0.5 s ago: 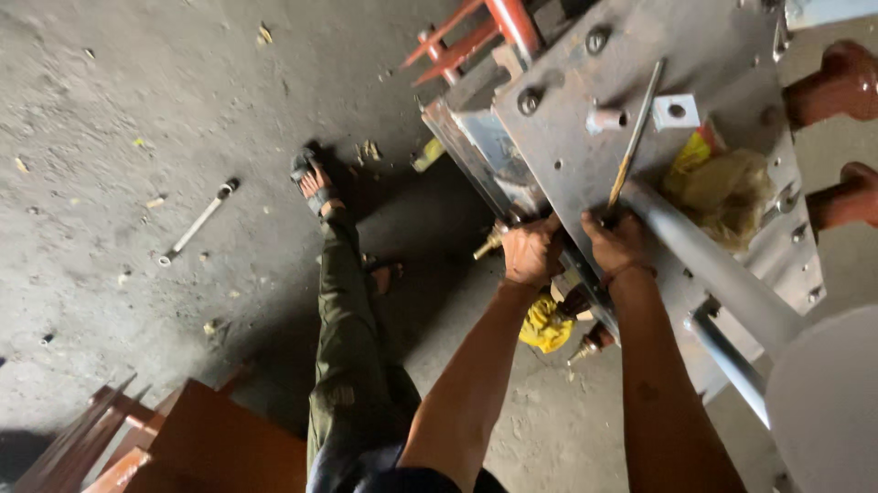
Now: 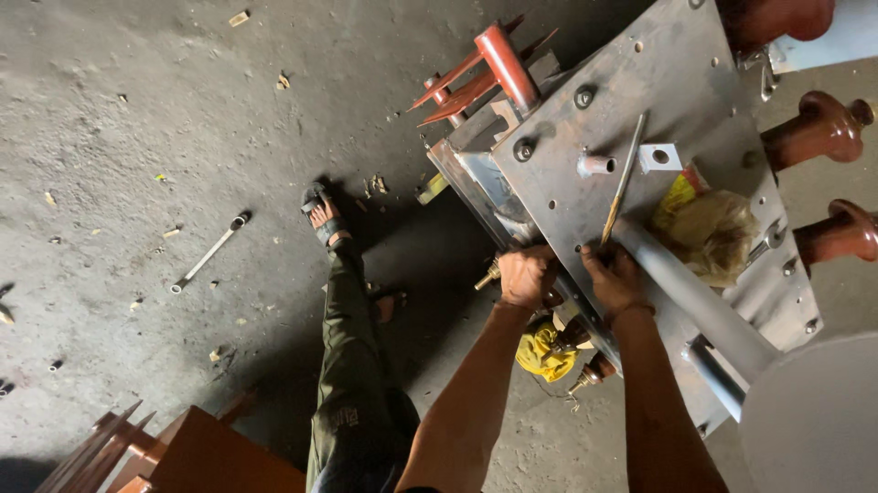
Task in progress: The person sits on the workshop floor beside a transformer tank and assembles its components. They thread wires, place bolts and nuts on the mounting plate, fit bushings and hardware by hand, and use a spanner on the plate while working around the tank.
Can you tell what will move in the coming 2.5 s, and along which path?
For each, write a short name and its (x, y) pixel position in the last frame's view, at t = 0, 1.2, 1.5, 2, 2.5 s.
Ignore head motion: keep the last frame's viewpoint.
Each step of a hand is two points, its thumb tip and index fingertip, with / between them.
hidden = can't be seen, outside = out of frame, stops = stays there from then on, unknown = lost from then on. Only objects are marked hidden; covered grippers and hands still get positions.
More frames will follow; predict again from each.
small steel bolt: hidden (576, 326) (541, 330) (537, 346) (534, 332)
left hand: (557, 260)/(558, 255) (463, 269)/(542, 270) (464, 272)/(549, 267) (474, 304)/(475, 288) (502, 290)/(520, 283)
right hand: (584, 251)/(597, 248) (582, 334)/(580, 321) (548, 342)/(549, 332) (543, 356)/(542, 346) (546, 345)/(539, 335)

